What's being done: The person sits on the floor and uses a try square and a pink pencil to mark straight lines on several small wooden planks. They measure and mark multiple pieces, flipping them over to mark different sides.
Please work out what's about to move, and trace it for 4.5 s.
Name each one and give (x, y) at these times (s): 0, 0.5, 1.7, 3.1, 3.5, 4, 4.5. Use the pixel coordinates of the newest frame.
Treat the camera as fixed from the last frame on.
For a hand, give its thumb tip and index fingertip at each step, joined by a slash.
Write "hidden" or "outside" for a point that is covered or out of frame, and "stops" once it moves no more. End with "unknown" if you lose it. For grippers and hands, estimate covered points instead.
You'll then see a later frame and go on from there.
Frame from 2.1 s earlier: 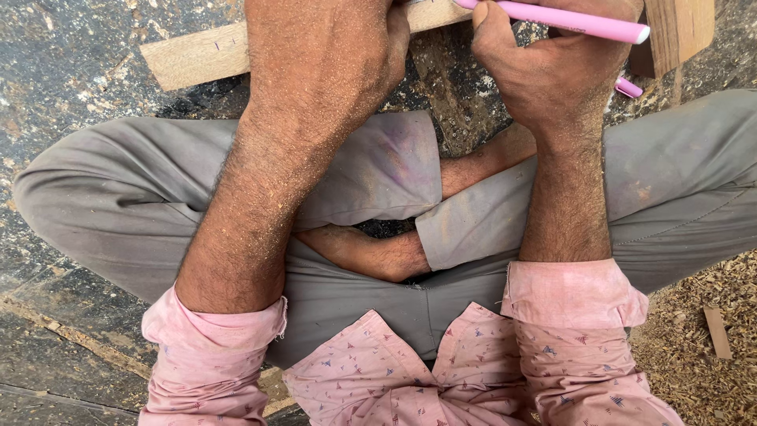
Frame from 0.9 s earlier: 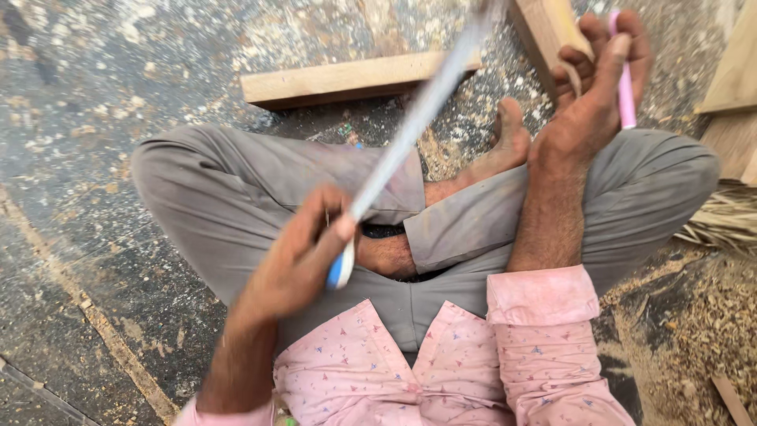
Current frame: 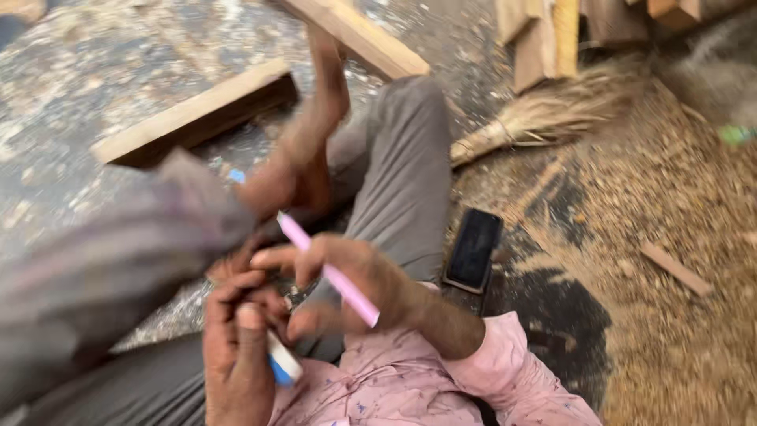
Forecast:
pink pen: (328, 270) (578, 229) hidden (331, 86) (307, 88) (264, 82) (263, 95)
blue tape measure: (280, 361) (552, 215) (573, 224) stops
dark metal try square: hidden (497, 329) (624, 278) (125, 64) (247, 107) (226, 91) (218, 83)
small wooden plank: (196, 115) (196, 115) (196, 115) (196, 115) (205, 128) (165, 151) (172, 145)
left hand: (258, 312)/(262, 283) (244, 328)/(268, 295) (88, 146)/(91, 137) outside/(51, 114) (175, 80)/(187, 100) (194, 103)/(186, 88) (228, 117)/(179, 73)
right hand: (305, 337)/(312, 282) (547, 211)/(570, 221) (546, 324)/(564, 314) (302, 85)/(307, 61) (286, 99)/(284, 72) (241, 91)/(237, 72) (243, 103)/(241, 84)

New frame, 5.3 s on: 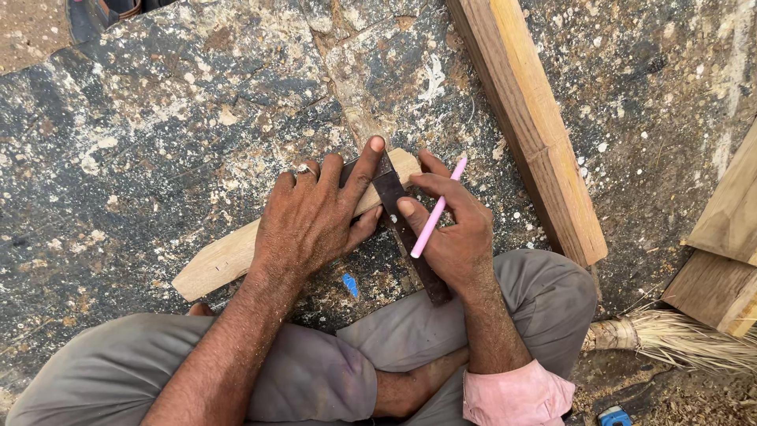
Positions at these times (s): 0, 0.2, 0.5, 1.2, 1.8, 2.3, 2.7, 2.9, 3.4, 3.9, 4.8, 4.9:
pink pen: (439, 206) (478, 213) (449, 213) (441, 207) (455, 216) (449, 214) (449, 205) (444, 210) (442, 207) (456, 204) (419, 218) (416, 221)
dark metal try square: (389, 188) (388, 186) (387, 186) (387, 186) (385, 186) (384, 183) (383, 181) (370, 190) (370, 189) (369, 188) (348, 198) (347, 199)
left hand: (376, 213)/(373, 137) (375, 214)/(370, 137) (375, 211)/(368, 134) (373, 211)/(368, 136) (372, 209)/(364, 134) (371, 209)/(363, 134) (369, 208)/(359, 134) (364, 215)/(348, 143) (364, 219)/(346, 143) (363, 219)/(346, 142) (337, 233)/(326, 153) (337, 233)/(326, 152)
right hand: (403, 205)/(416, 177) (464, 195)/(450, 163) (427, 197)/(431, 179) (418, 194)/(419, 175) (427, 200)/(425, 188) (423, 200)/(417, 185) (423, 190)/(424, 176) (417, 189)/(421, 178) (415, 186)/(420, 175) (426, 182)/(429, 172) (390, 202)/(395, 186) (386, 205)/(391, 189)

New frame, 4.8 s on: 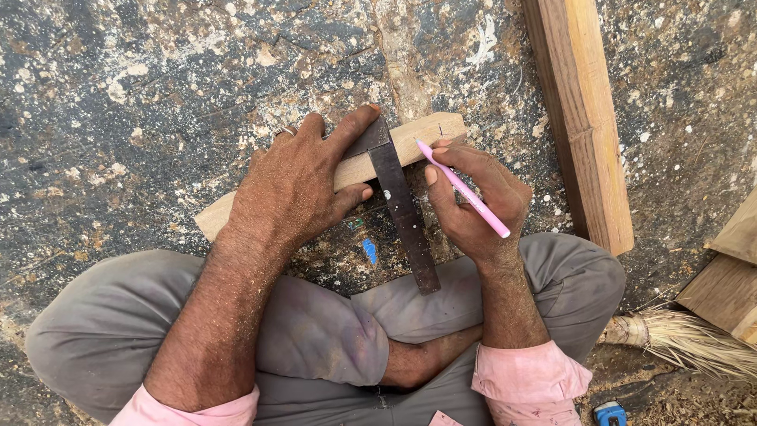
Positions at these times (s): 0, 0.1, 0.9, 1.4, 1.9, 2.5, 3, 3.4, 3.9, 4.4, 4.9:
pink pen: (462, 188) (458, 191) (448, 190) (449, 190) (448, 192) (437, 191) (449, 197) (446, 210) (447, 190) stops
dark metal try square: (386, 161) (385, 162) (386, 161) (387, 161) (385, 162) (385, 162) (383, 160) (383, 159) (370, 165) stops
left hand: (369, 197)/(369, 108) (370, 197)/(369, 107) (367, 192)/(370, 104) (369, 192)/(358, 111) (370, 191)/(344, 119) (368, 191)/(345, 118) (367, 191)/(343, 115) (368, 190)/(343, 113) (360, 196)/(334, 118) (357, 194)/(336, 118) (354, 194)/(334, 119)
right hand: (432, 169)/(441, 151) (427, 172)/(437, 154) (418, 174)/(425, 157) (419, 175)/(425, 157) (418, 175)/(424, 158) (408, 172)/(413, 160) (419, 174)/(422, 163) (417, 182)/(414, 172) (416, 172)/(420, 158) stops

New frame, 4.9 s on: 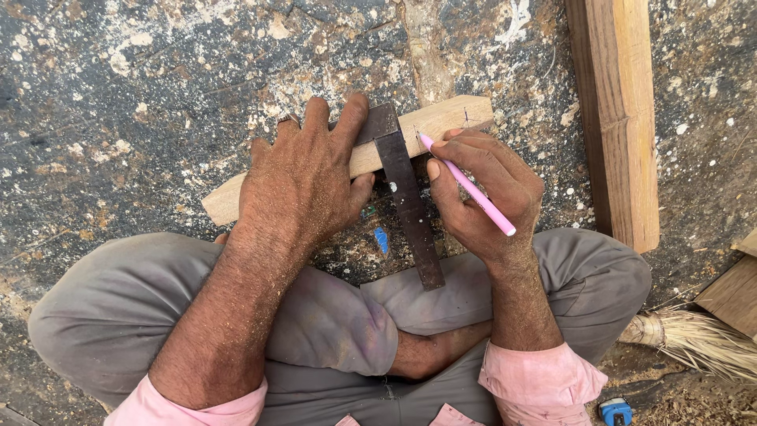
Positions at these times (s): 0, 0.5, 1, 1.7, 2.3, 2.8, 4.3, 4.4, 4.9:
pink pen: (466, 183) (457, 182) (453, 180) (451, 192) (460, 201) (455, 151) (507, 158) (509, 160) (513, 146)
dark metal try square: (392, 149) (394, 148) (394, 148) (394, 147) (395, 146) (394, 148) (346, 169) stops
small wooden plank: (348, 157) (350, 157) (349, 157) (350, 156) (351, 155) (351, 158) (389, 156) (390, 159) (390, 152)
left hand: (368, 181)/(352, 100) (370, 179)/(354, 100) (370, 181)/(355, 100) (371, 178)/(356, 98) (372, 179)/(356, 100) (373, 181)/(357, 100) (354, 132)/(389, 89) (352, 138)/(388, 99) (355, 146)/(386, 100)
right hand: (434, 161)/(439, 146) (426, 162)/(434, 146) (423, 160)/(431, 144) (427, 171)/(427, 159) (426, 173)/(429, 162) (429, 156)/(443, 145) (490, 141)/(491, 153) (492, 137)/(492, 150) (492, 133)/(490, 136)

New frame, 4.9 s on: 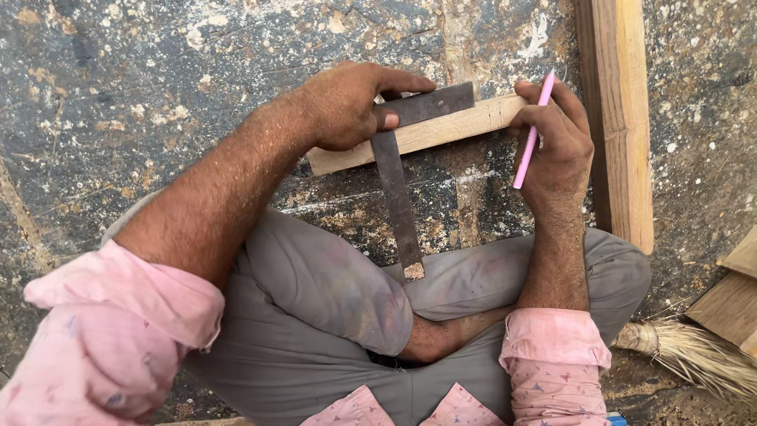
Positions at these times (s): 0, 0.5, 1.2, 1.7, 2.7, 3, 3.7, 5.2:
pink pen: (533, 130) (540, 127) (515, 158) (394, 193) (397, 182) (395, 183) (377, 194) (386, 206)
left hand: (399, 122)/(430, 84) (387, 137)/(404, 98) (392, 129)/(403, 95) stops
right hand: (516, 120)/(515, 121) (515, 113)/(522, 116) (477, 152)/(492, 125) (376, 181)/(377, 161) (375, 175)/(380, 155) (373, 174)/(373, 157) (364, 181)/(358, 168) (370, 189)/(363, 180)

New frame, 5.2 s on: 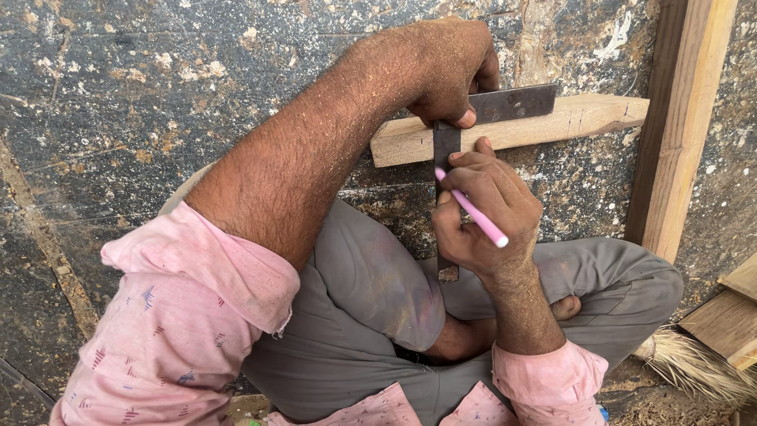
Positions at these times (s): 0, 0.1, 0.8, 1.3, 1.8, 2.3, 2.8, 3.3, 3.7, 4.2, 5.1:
pink pen: (471, 207) (487, 208) (472, 195) (472, 193) (465, 187) (455, 188) (459, 191) (468, 200) (463, 198) (452, 186) (670, 245)
dark metal try square: (446, 140) (445, 140) (443, 138) (441, 137) (441, 137) (441, 137) (440, 138) (442, 132) (441, 131) (442, 133) (323, 370)
left hand: (468, 117)/(483, 85) (468, 117)/(483, 84) (464, 113)/(483, 80) (462, 115)/(477, 87) (465, 113)/(480, 81) (465, 119)/(478, 86) (467, 116)/(480, 80) (467, 114)/(477, 85) (468, 107)/(476, 81) (467, 112)/(476, 85) (266, 371)/(265, 314)
right hand: (453, 184)/(450, 174) (461, 183)/(459, 177) (448, 177)/(450, 164) (449, 174)/(451, 159) (444, 169)/(446, 154) (438, 172)/(441, 156) (438, 171)/(442, 155) (448, 178)/(446, 164) (443, 176)/(442, 165) (439, 171)/(437, 157) (695, 240)/(661, 209)

